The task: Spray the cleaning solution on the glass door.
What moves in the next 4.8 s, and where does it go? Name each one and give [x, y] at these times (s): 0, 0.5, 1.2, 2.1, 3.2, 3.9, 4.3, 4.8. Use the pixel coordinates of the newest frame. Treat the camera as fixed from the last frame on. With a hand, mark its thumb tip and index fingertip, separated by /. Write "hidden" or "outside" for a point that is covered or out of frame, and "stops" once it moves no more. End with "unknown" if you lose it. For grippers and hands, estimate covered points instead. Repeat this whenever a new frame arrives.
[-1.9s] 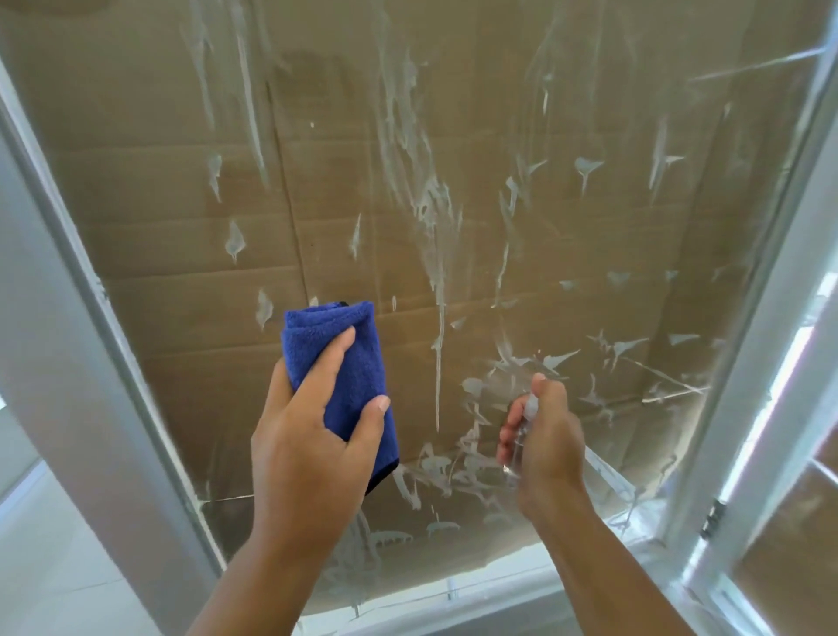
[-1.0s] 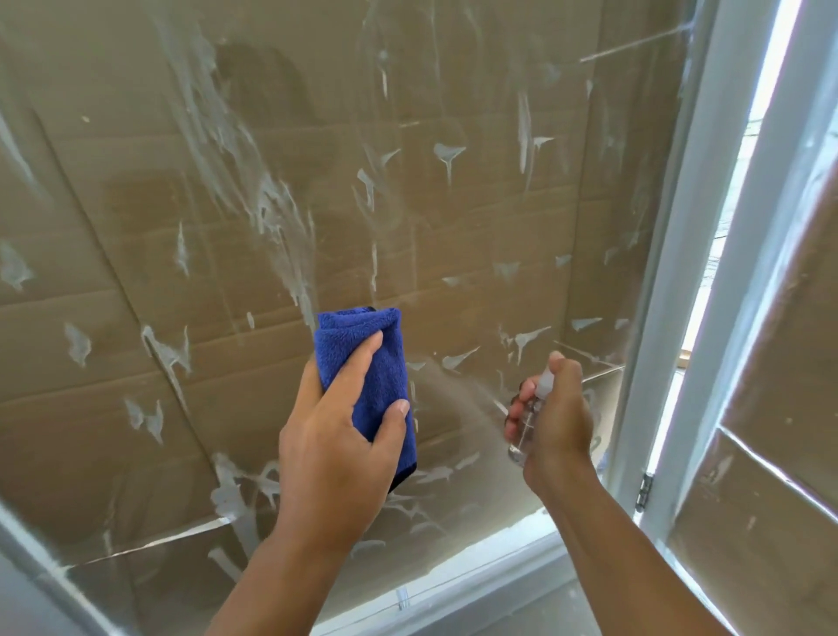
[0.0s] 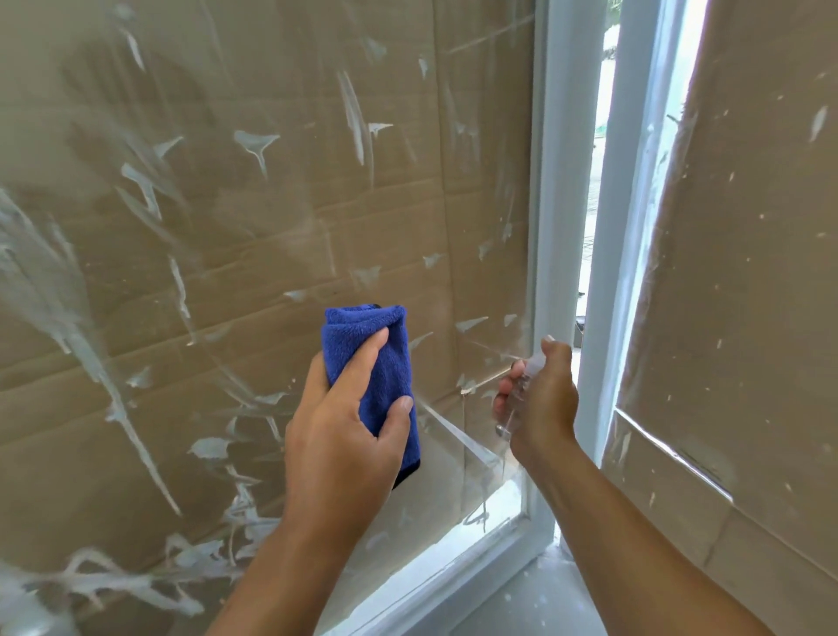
blue folded towel: [376, 382] [395, 397] [381, 434] [379, 439] [385, 517] [339, 507] [351, 498] [330, 543]
small clear spray bottle: [519, 396] [531, 424] [518, 474] [534, 488] [513, 558] [480, 458] [465, 443] [470, 446]
left hand: [406, 401]/[382, 329] [425, 416]/[403, 347] [410, 450]/[386, 384] [407, 455]/[384, 392] [412, 538]/[393, 483] [373, 530]/[346, 470] [381, 520]/[355, 467] [366, 551]/[330, 498]
right hand: [537, 342]/[519, 366] [544, 366]/[516, 404] [526, 416]/[495, 443] [546, 440]/[531, 476] [501, 523]/[500, 533] [468, 431]/[469, 392] [457, 449]/[449, 405] [458, 450]/[455, 402]

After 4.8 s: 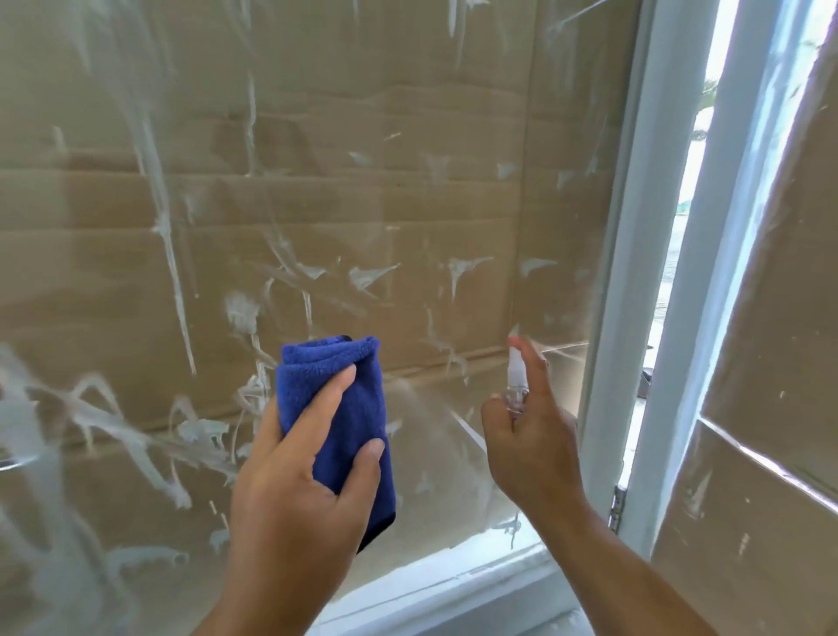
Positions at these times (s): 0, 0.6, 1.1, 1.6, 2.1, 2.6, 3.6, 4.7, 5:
blue folded towel: [340, 426] [243, 452] [149, 489] [82, 504] [47, 501] outside outside [33, 629] [91, 597]
small clear spray bottle: [517, 391] [428, 417] [357, 439] [316, 446] [301, 431] [194, 455] [114, 567] [279, 612] [303, 592]
left hand: [379, 453]/[351, 373] [281, 475]/[246, 394] [198, 509]/[153, 414] [136, 523]/[84, 425] [104, 513]/[40, 423] outside outside outside/[40, 573] [122, 621]/[98, 545]
right hand: [501, 397]/[507, 334] [416, 426]/[416, 357] [334, 456]/[336, 384] [292, 459]/[288, 386] [283, 446]/[272, 369] [176, 473]/[162, 394] [97, 596]/[80, 513] [246, 619]/[251, 593] [267, 574]/[287, 616]

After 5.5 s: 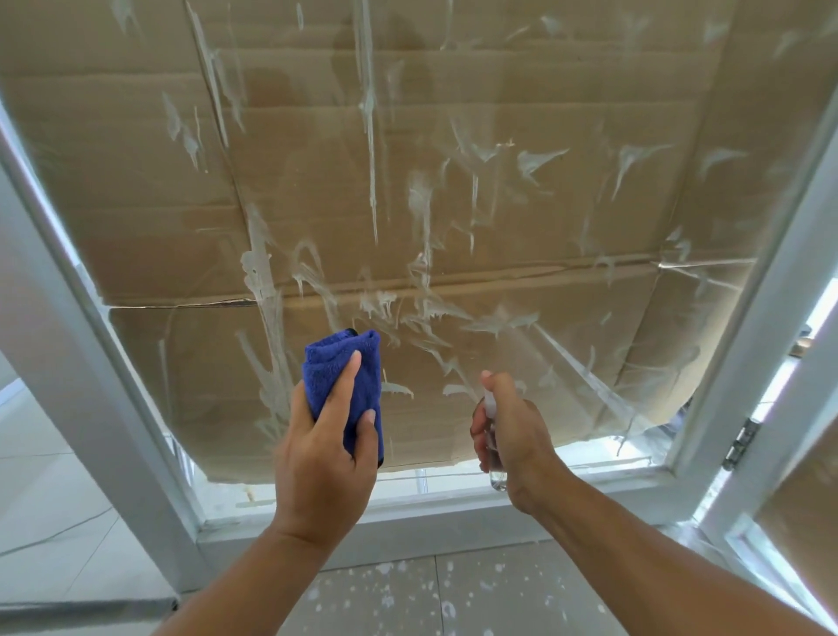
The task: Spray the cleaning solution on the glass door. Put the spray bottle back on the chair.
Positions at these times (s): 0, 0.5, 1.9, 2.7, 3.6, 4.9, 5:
blue folded towel: [347, 388] [398, 385] [465, 385] [189, 222] hidden hidden hidden
small clear spray bottle: [495, 443] [522, 438] [561, 419] [341, 188] hidden hidden hidden
left hand: [366, 410]/[350, 353] [418, 408]/[407, 348] [482, 410]/[474, 346] [242, 278]/[197, 156] unknown
right hand: [485, 377]/[477, 427] [521, 380]/[509, 425] [552, 380]/[542, 398] [333, 202]/[335, 243] unknown

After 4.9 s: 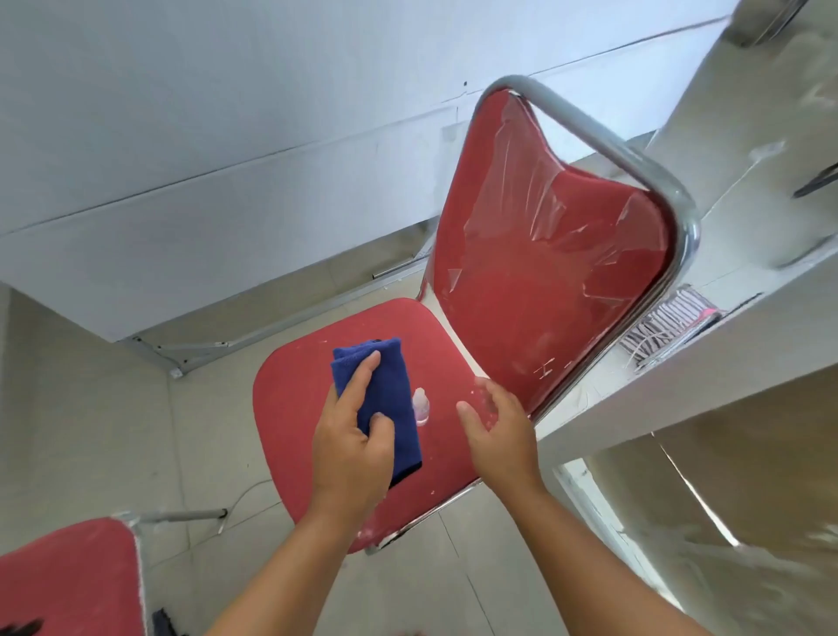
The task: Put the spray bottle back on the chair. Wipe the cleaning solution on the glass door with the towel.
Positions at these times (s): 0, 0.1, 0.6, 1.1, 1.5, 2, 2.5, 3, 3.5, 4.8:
blue folded towel: [382, 409] [414, 401] hidden hidden hidden hidden hidden hidden hidden hidden
left hand: [376, 419]/[382, 352] [402, 413]/[419, 340] unknown
right hand: [462, 402]/[472, 377] [481, 388]/[477, 377] unknown

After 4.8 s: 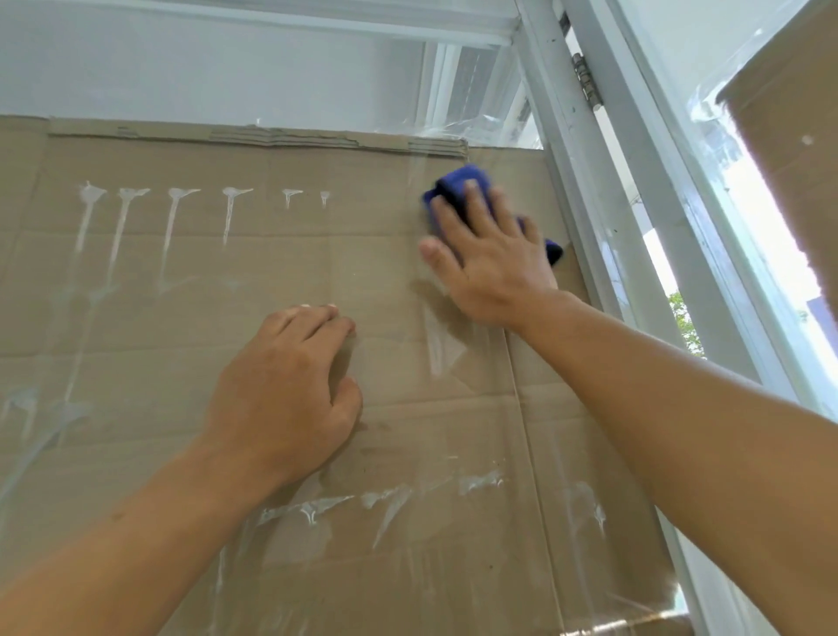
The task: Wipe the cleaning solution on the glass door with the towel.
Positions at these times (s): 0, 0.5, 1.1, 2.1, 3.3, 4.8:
blue folded towel: [477, 212] [418, 262] [508, 286] [484, 311] [334, 275] [375, 247]
left hand: [344, 384]/[344, 336] [362, 364]/[345, 313] [371, 366]/[354, 322] [321, 378]/[322, 326] [225, 404]/[195, 324] [93, 376]/[104, 308]
right hand: [425, 239]/[437, 196] [402, 310]/[384, 268] [470, 319]/[476, 270] [422, 332]/[437, 286] [286, 325]/[294, 274] [310, 247]/[354, 219]

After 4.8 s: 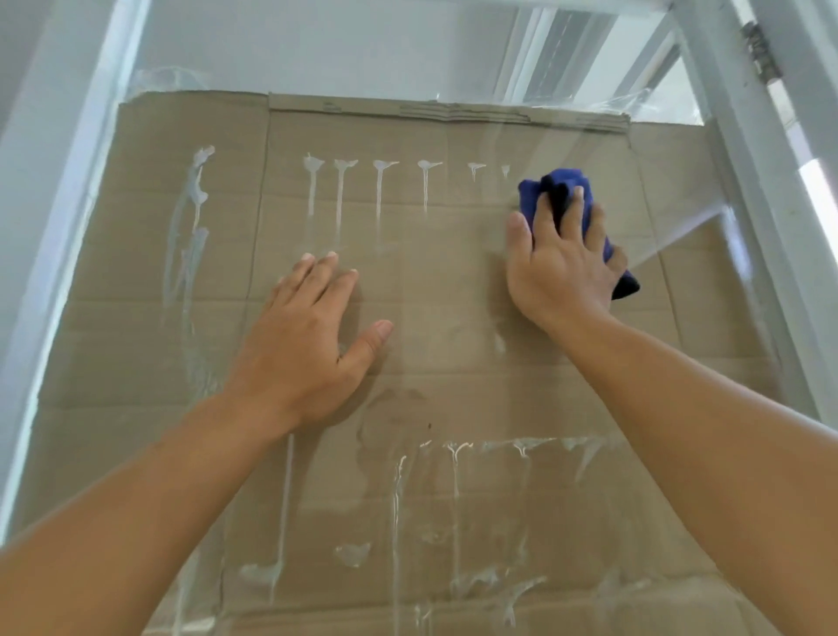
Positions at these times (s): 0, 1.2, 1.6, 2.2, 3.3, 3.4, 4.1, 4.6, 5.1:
blue folded towel: [568, 220] [543, 213] [549, 154] [433, 185] [589, 171] [526, 150] [439, 142] [358, 136] [204, 161]
left hand: [384, 319]/[348, 265] [353, 305]/[326, 265] [350, 305]/[327, 271] [349, 305]/[326, 271] [336, 314]/[327, 264] [334, 312]/[325, 265] [218, 282]/[194, 236] [150, 308]/[126, 257] [113, 327]/[114, 265]
right hand: [514, 219]/[539, 193] [508, 237]/[519, 196] [507, 154]/[533, 135] [414, 218]/[409, 173] [527, 153]/[581, 158] [463, 137]/[509, 129] [377, 144]/[431, 125] [278, 142]/[341, 119] [159, 190]/[186, 149]

